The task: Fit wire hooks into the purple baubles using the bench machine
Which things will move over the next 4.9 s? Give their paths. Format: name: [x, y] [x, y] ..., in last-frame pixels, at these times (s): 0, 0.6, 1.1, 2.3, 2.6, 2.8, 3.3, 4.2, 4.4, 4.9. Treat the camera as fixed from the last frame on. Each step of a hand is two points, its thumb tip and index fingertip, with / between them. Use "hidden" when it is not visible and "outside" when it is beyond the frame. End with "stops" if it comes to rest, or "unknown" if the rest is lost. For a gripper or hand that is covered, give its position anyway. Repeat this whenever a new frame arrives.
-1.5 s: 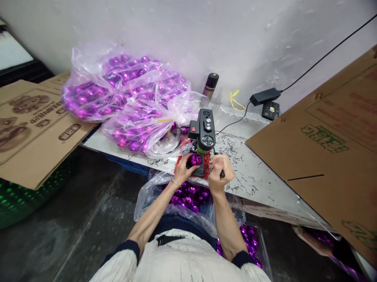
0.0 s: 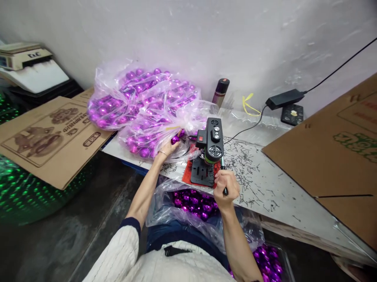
shiny purple bauble: [176, 140] [199, 167] [205, 167] [205, 167] [203, 188] [193, 197] hidden hidden hidden hidden
shiny purple bauble: hidden [172, 149] [172, 149] [172, 149] [172, 149] [172, 149] [174, 148] [201, 166] [204, 167] [205, 167]
left hand: [180, 139]/[178, 135] [202, 170]/[197, 161] [209, 174]/[204, 160] [210, 175]/[205, 160] [207, 200]/[202, 179] [198, 213]/[199, 196] [179, 151]/[175, 144] [206, 172]/[200, 159] [208, 174]/[202, 160] [209, 176]/[203, 161]

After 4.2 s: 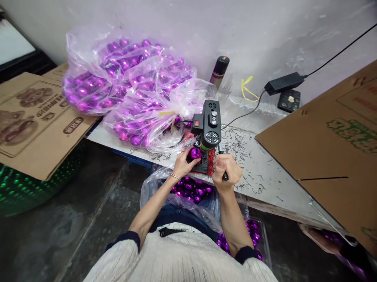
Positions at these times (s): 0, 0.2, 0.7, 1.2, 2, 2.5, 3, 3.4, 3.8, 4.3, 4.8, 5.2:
black machine lever handle: [224, 172] [224, 172] [217, 170] [217, 170] [221, 170] [219, 170] [228, 169] [225, 170] [224, 169] [223, 168] [218, 170] [217, 170]
shiny purple bauble: hidden hidden hidden hidden hidden [170, 127] [182, 147] [194, 152] [197, 153] [199, 155] stops
left hand: [200, 160]/[194, 147] [202, 162]/[196, 147] [203, 163]/[197, 149] [202, 163]/[197, 149] [187, 174]/[187, 163] [172, 122]/[170, 123] [177, 144]/[179, 139] [198, 156]/[192, 147] [199, 159]/[194, 147] [201, 161]/[197, 148] stops
right hand: [219, 161]/[213, 168] [218, 162]/[213, 168] [214, 168]/[208, 172] [214, 172]/[208, 173] [217, 164]/[210, 171] [216, 164]/[209, 172] [222, 156]/[215, 166] [220, 159]/[214, 168] [218, 161]/[213, 170] [218, 162]/[212, 170] [215, 170]/[208, 173] [215, 172]/[208, 174]

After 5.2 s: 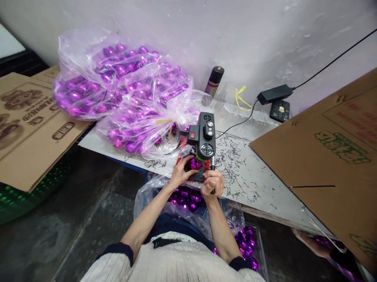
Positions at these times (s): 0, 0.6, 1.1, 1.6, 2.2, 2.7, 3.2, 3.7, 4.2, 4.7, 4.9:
black machine lever handle: [213, 180] [226, 180] [218, 182] [216, 182] [219, 183] [223, 182] [221, 183] [219, 183] [213, 180] stops
shiny purple bauble: hidden hidden hidden [163, 140] [164, 138] [188, 162] [192, 162] [196, 163] stops
left hand: [198, 170]/[193, 157] [195, 178]/[188, 162] [165, 151]/[168, 144] [166, 141]/[167, 137] [165, 136]/[165, 134] [191, 166]/[185, 156] [196, 170]/[190, 157] [199, 170]/[194, 156] stops
right hand: [211, 182]/[204, 184] [220, 168]/[211, 177] [215, 174]/[207, 181] [213, 174]/[206, 180] [215, 173]/[209, 180] [218, 171]/[211, 178] [216, 172]/[209, 178] [214, 175]/[208, 181] [212, 181]/[204, 183] stops

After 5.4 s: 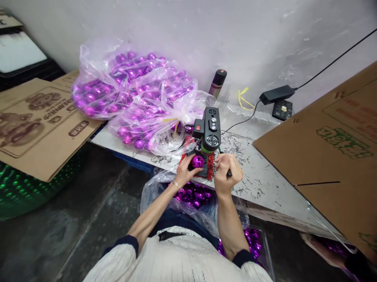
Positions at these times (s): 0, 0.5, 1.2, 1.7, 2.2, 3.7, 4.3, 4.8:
black machine lever handle: [228, 170] [220, 173] [219, 173] [220, 173] [220, 174] [217, 173] [212, 175] [223, 172]
shiny purple bauble: hidden hidden [175, 130] [178, 156] [191, 159] [199, 160] [199, 161] [190, 183]
left hand: [202, 171]/[196, 155] [187, 177]/[190, 172] [180, 129]/[178, 128] [183, 158]/[181, 155] [196, 163]/[188, 154] [201, 167]/[197, 153] [201, 167]/[197, 154] [193, 193]/[190, 173]
right hand: [222, 161]/[214, 168] [218, 166]/[211, 173] [216, 167]/[209, 174] [217, 166]/[210, 172] [216, 166]/[210, 172] [214, 173]/[208, 175] [210, 175]/[205, 177] [221, 163]/[213, 171]

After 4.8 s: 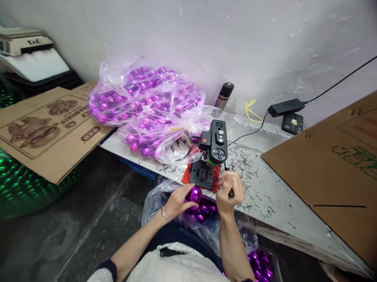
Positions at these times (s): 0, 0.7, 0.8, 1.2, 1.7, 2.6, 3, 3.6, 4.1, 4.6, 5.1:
shiny purple bauble: hidden [179, 133] [180, 134] [178, 147] [196, 166] [202, 170] [195, 163] [207, 171] stops
left hand: [198, 206]/[195, 184] [179, 139]/[181, 129] [181, 140]/[181, 130] [176, 145]/[177, 142] [199, 171]/[193, 161] [205, 178]/[199, 165] [197, 164]/[194, 158] [210, 179]/[206, 166] [206, 176]/[202, 162] stops
right hand: [228, 177]/[220, 185] [225, 180]/[218, 188] [225, 180]/[217, 188] [225, 178]/[218, 186] [228, 175]/[221, 184] [229, 175]/[222, 184] [227, 176]/[221, 184] [227, 176]/[220, 183] [227, 176]/[220, 184] [222, 183]/[215, 187] [222, 187]/[214, 189]

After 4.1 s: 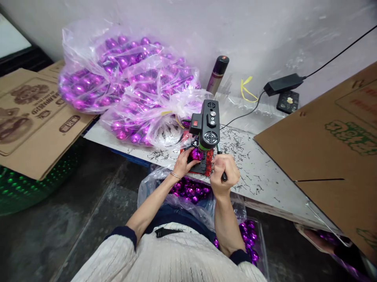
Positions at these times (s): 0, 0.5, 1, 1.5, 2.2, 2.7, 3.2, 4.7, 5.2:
black machine lever handle: [223, 172] [216, 171] [215, 170] [214, 170] [222, 171] [219, 171] [217, 171] [220, 173] [216, 170]
shiny purple bauble: [197, 154] [197, 156] [198, 156] [198, 155] [190, 185] hidden hidden hidden hidden
shiny purple bauble: [186, 124] [186, 124] [186, 124] [186, 124] [186, 124] [186, 124] [181, 123] [198, 156] [198, 155]
left hand: [198, 161]/[194, 148] [198, 163]/[196, 148] [198, 163]/[197, 149] [198, 163]/[197, 149] [191, 192]/[189, 175] [183, 131]/[185, 129] [183, 122]/[181, 120] [200, 162]/[195, 148] [201, 163]/[197, 149]
right hand: [218, 161]/[211, 169] [213, 167]/[206, 172] [213, 171]/[206, 174] [213, 171]/[206, 174] [219, 159]/[211, 169] [215, 163]/[208, 171] [214, 164]/[207, 172] [215, 164]/[208, 171] [212, 170]/[205, 173]

